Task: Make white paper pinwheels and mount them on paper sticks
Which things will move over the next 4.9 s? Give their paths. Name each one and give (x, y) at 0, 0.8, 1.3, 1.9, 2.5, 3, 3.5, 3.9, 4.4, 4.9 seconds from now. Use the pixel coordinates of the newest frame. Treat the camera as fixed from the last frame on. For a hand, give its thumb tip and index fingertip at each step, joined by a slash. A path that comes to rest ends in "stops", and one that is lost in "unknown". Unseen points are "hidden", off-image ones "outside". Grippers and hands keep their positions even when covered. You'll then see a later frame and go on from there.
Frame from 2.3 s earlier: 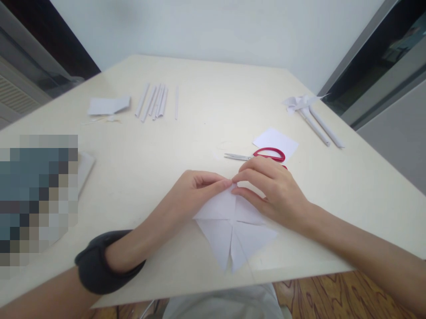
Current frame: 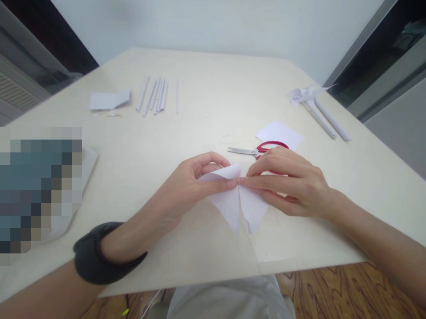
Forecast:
white paper pinwheel sheet: (238, 189) (240, 189) (240, 189) (225, 170) (224, 166) (223, 165) (223, 167) (222, 167) (229, 179) (234, 185)
left hand: (237, 180)/(231, 174) (238, 185)/(237, 181) (238, 185)/(236, 173) (221, 164)/(221, 156) (221, 162)/(225, 162) (219, 163)/(222, 159) (220, 165)/(217, 154) (222, 164)/(217, 156) (225, 179)/(227, 171) (234, 184)/(234, 175)
right hand: (257, 191)/(243, 191) (245, 184)/(247, 184) (245, 184)/(249, 184) (239, 213)/(244, 189) (254, 182)/(248, 184) (245, 189)/(251, 190) (243, 192)/(249, 191) (248, 185)/(251, 187) (255, 176)/(249, 179) (246, 186)/(243, 190)

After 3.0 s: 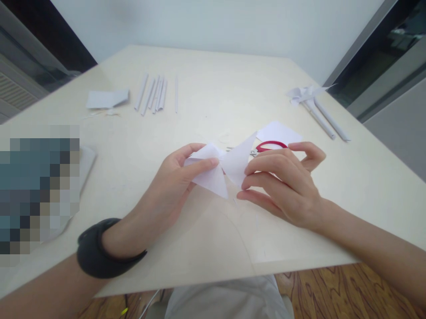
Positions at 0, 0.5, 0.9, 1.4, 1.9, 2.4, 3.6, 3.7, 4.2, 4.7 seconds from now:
white paper pinwheel sheet: (222, 163) (222, 165) (221, 165) (228, 177) (233, 183) stops
left hand: (218, 161)/(221, 157) (219, 162)/(216, 152) (221, 162)/(217, 154) (224, 178)/(226, 169) (233, 182)/(233, 173) (234, 184)/(236, 174) (235, 184)/(237, 168) (234, 184)/(239, 164) (231, 182)/(234, 162) (232, 182)/(236, 161)
right hand: (244, 187)/(251, 188) (242, 191)/(249, 189) (247, 183)/(250, 185) (255, 174)/(248, 178) (246, 184)/(242, 188) (248, 184)/(245, 188) (241, 180)/(244, 179) (242, 179)/(245, 178) (245, 180)/(244, 182) (245, 181)/(244, 181)

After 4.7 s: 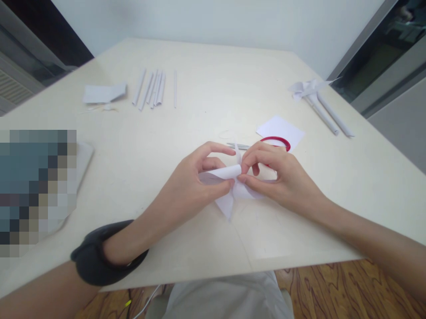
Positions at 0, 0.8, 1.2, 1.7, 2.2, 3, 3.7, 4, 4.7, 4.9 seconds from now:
white paper pinwheel sheet: (236, 179) (237, 180) (236, 181) (231, 169) (234, 165) (230, 162) (232, 167) (233, 174) (229, 172) (240, 185)
left hand: (232, 178)/(236, 157) (234, 178)/(236, 157) (237, 178)/(236, 159) (228, 168)/(225, 153) (231, 167)/(225, 159) (223, 164)/(221, 157) (223, 171)/(226, 162) (226, 175)/(227, 164) (226, 173)/(228, 163) (234, 183)/(231, 171)
right hand: (245, 177)/(244, 177) (242, 178)/(247, 179) (241, 179)/(247, 180) (264, 147)/(253, 161) (260, 156)/(254, 147) (263, 162)/(259, 157) (260, 170)/(250, 172) (268, 164)/(252, 166) (269, 187)/(257, 172) (276, 185)/(278, 191)

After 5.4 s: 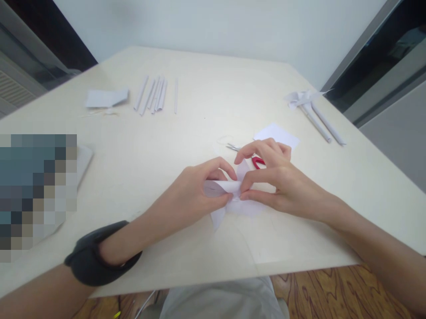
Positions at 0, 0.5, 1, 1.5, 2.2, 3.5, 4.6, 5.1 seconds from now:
white paper pinwheel sheet: (236, 193) (236, 191) (236, 192) (235, 190) (234, 191) (238, 188) (239, 176) (245, 166)
left hand: (231, 193)/(236, 183) (237, 192)/(237, 181) (233, 192)/(237, 179) (236, 190)/(238, 176) (240, 192)/(236, 173) (239, 189)/(233, 168) (234, 175)/(229, 158) (217, 158)/(216, 157)
right hand: (245, 192)/(247, 200) (239, 189)/(246, 196) (239, 186)/(246, 193) (239, 188)/(247, 189) (237, 191)/(245, 191) (246, 185)/(248, 188) (246, 176)/(243, 179) (250, 165)/(246, 171)

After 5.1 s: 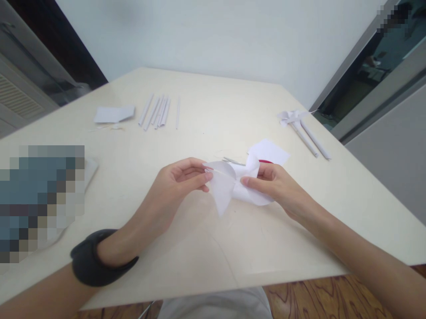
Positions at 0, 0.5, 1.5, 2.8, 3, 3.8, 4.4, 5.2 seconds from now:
white paper pinwheel sheet: (237, 181) (239, 178) (235, 185) (232, 190) (231, 190) (229, 189) (230, 188) (226, 188)
left hand: (213, 174)/(212, 173) (217, 174)/(217, 174) (230, 192)/(226, 194) (227, 188)/(216, 173) (228, 189)/(215, 173) (225, 187)/(214, 177) (226, 184)/(218, 177) (225, 183)/(216, 179)
right hand: (241, 180)/(238, 185) (244, 176)/(241, 178) (239, 183)/(237, 183) (233, 189)/(233, 187) (233, 190)/(233, 187) (231, 191)/(231, 188) (236, 190)/(233, 186) (229, 192)/(226, 185)

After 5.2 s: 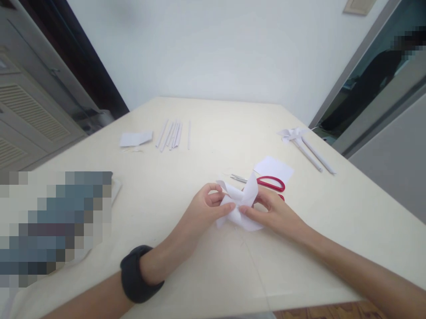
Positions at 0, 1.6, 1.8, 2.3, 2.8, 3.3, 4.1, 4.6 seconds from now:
white paper pinwheel sheet: (238, 205) (188, 163) (220, 193) (235, 220) (233, 223) (230, 224) (231, 219) (232, 209)
small pinwheel pin: hidden hidden (250, 157) (239, 214) (233, 221) hidden hidden (232, 208)
left hand: (237, 200)/(228, 196) (185, 162)/(173, 168) (218, 193)/(205, 191) (230, 219)/(220, 211) (228, 220)/(224, 211) (227, 222)/(221, 211) (231, 217)/(221, 206) (231, 205)/(222, 198)

